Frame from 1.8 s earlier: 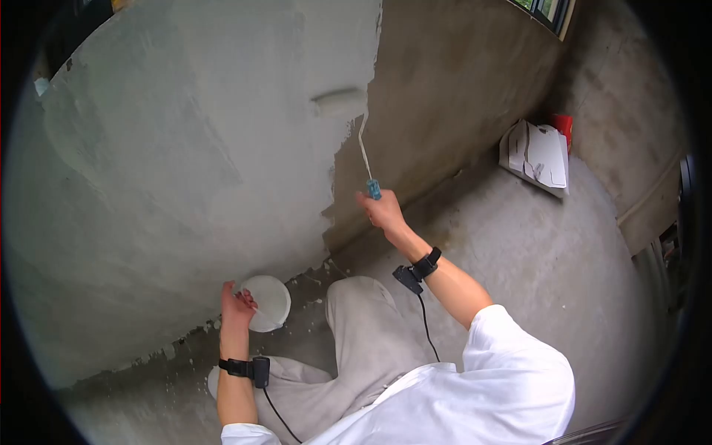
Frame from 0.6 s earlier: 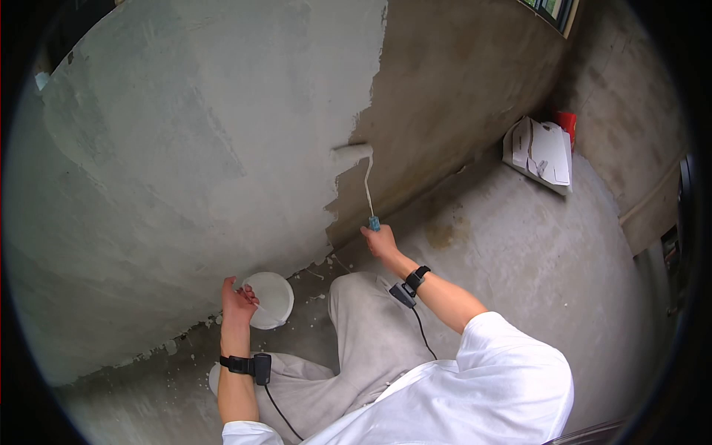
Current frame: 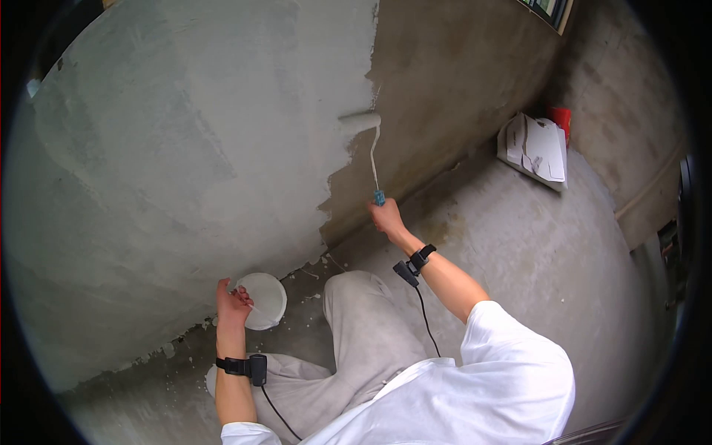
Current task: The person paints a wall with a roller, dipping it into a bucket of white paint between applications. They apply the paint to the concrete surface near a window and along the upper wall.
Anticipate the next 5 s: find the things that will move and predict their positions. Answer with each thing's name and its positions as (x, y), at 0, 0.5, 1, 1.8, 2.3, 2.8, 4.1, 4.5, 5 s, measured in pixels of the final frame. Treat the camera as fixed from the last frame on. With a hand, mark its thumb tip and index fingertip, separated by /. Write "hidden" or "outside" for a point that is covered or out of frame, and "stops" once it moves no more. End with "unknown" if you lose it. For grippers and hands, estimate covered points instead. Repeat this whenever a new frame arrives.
small paint roller with blue handle: (372, 150) (372, 142) (390, 14) (393, 1) (393, 2) (391, 7) (369, 157) (364, 190) (363, 187)
right hand: (369, 204)/(375, 213) (376, 197)/(384, 208) (393, 88)/(404, 99) (392, 80)/(401, 91) (388, 80)/(399, 94) (389, 85)/(399, 97) (375, 207)/(380, 215) (378, 233)/(381, 238) (382, 231)/(387, 239)

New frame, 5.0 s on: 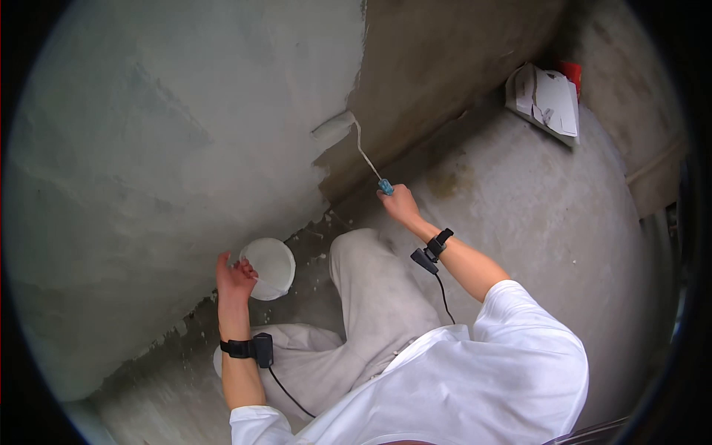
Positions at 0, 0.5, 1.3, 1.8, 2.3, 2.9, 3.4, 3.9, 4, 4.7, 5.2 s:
small paint roller with blue handle: (359, 146) (353, 143) (362, 144) (374, 111) (366, 156) (359, 165) (356, 174) (349, 176) (348, 175) (341, 182) (274, 242)
right hand: (381, 193)/(387, 201) (363, 193)/(374, 207) (364, 194)/(376, 204) (371, 170)/(385, 181) (376, 201)/(387, 212) (382, 205)/(390, 211) (381, 213)/(388, 216) (373, 213)/(382, 218) (372, 214)/(380, 219) (365, 224)/(375, 226) (328, 250)/(335, 242)

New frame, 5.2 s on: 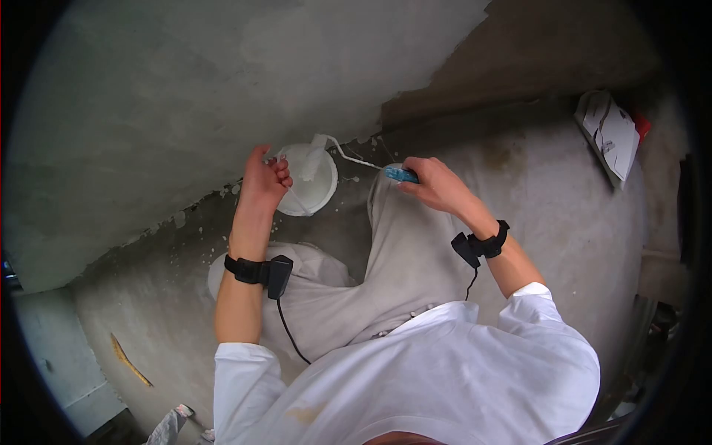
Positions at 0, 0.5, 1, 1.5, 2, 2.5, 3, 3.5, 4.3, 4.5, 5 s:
small paint roller with blue handle: (344, 156) (329, 173) (333, 170) (345, 160) (351, 157) (414, 126) (425, 117) (419, 125) (414, 128) (417, 118) (436, 103)
right hand: (405, 185)/(414, 179) (360, 181)/(365, 174) (385, 187)/(386, 177) (410, 185)/(409, 173) (416, 183)/(416, 172) (444, 172)/(447, 172) (445, 154)/(445, 159) (435, 152)/(436, 157) (424, 145)/(427, 154) (434, 141)/(435, 148) (458, 137)/(458, 144)

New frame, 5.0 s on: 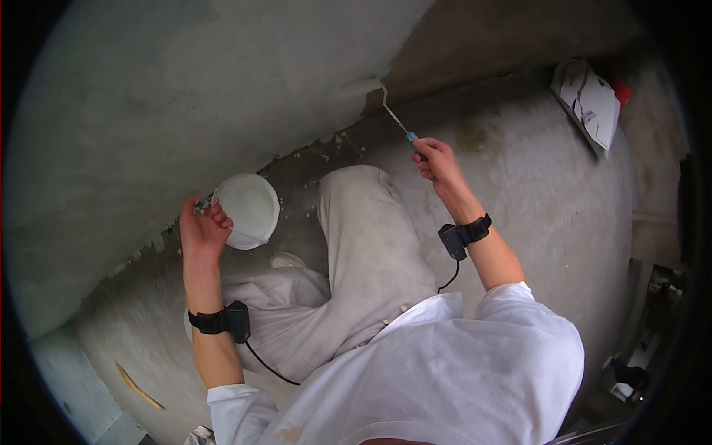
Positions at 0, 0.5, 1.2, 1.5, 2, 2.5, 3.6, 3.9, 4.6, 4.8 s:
small paint roller with blue handle: (385, 103) (383, 120) (392, 111) (403, 93) (399, 110) (399, 118) (419, 81) (396, 91) (363, 128) (357, 132)
right hand: (415, 140)/(416, 147) (401, 142)/(404, 149) (415, 139)/(417, 147) (432, 135)/(435, 145) (418, 136)/(421, 144) (410, 134)/(413, 144) (451, 128)/(450, 136) (426, 138)/(426, 148) (382, 149)/(387, 160) (373, 148)/(378, 158)

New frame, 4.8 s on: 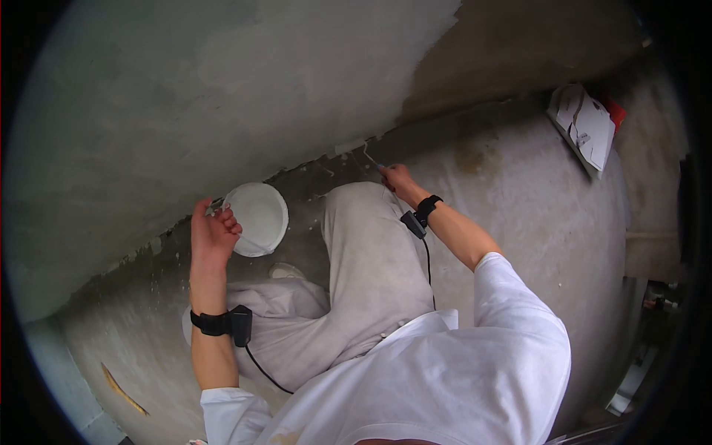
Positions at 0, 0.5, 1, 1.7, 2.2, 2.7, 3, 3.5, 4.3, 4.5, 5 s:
small paint roller with blue handle: (365, 152) (372, 143) (368, 48) hidden hidden hidden hidden hidden hidden hidden hidden
white paint bucket: (255, 219) (248, 220) (237, 194) hidden hidden hidden hidden hidden hidden hidden hidden
right hand: (379, 168)/(384, 177) (392, 163)/(397, 173) (415, 90)/(420, 106) unknown

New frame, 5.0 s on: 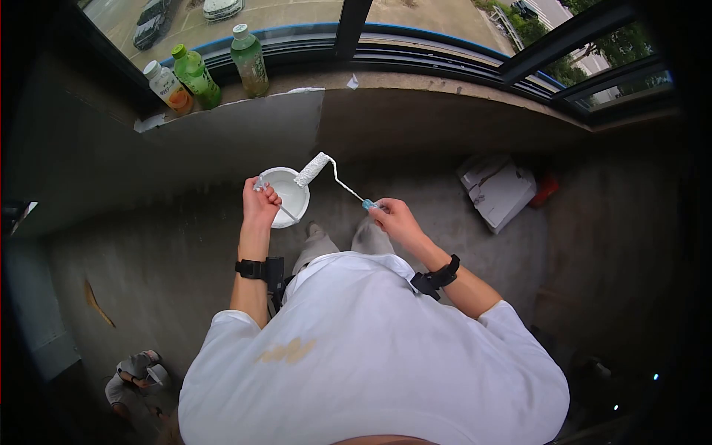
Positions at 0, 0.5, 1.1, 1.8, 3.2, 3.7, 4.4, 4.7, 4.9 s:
small paint roller with blue handle: (336, 178) (355, 120) (357, 115) (351, 120) (351, 121) (351, 125) (347, 123) (344, 126) (341, 134)
white paint bucket: (280, 197) (260, 209) (248, 225) (247, 231) (244, 228) (261, 218) (252, 229) (243, 234) (239, 240)
left hand: (257, 177)/(264, 186) (229, 196)/(239, 204) (214, 219)/(224, 226) (217, 225)/(225, 233) (213, 222)/(221, 231) (229, 211)/(236, 220) (221, 220)/(229, 230) (215, 228)/(223, 236) (211, 237)/(219, 244)
right hand: (370, 209)/(373, 216) (374, 162)/(369, 172) (371, 152)/(366, 163) (369, 160)/(365, 171) (368, 151)/(366, 161) (366, 148)/(365, 159) (354, 158)/(353, 164) (350, 155)/(349, 162) (346, 155)/(345, 162)

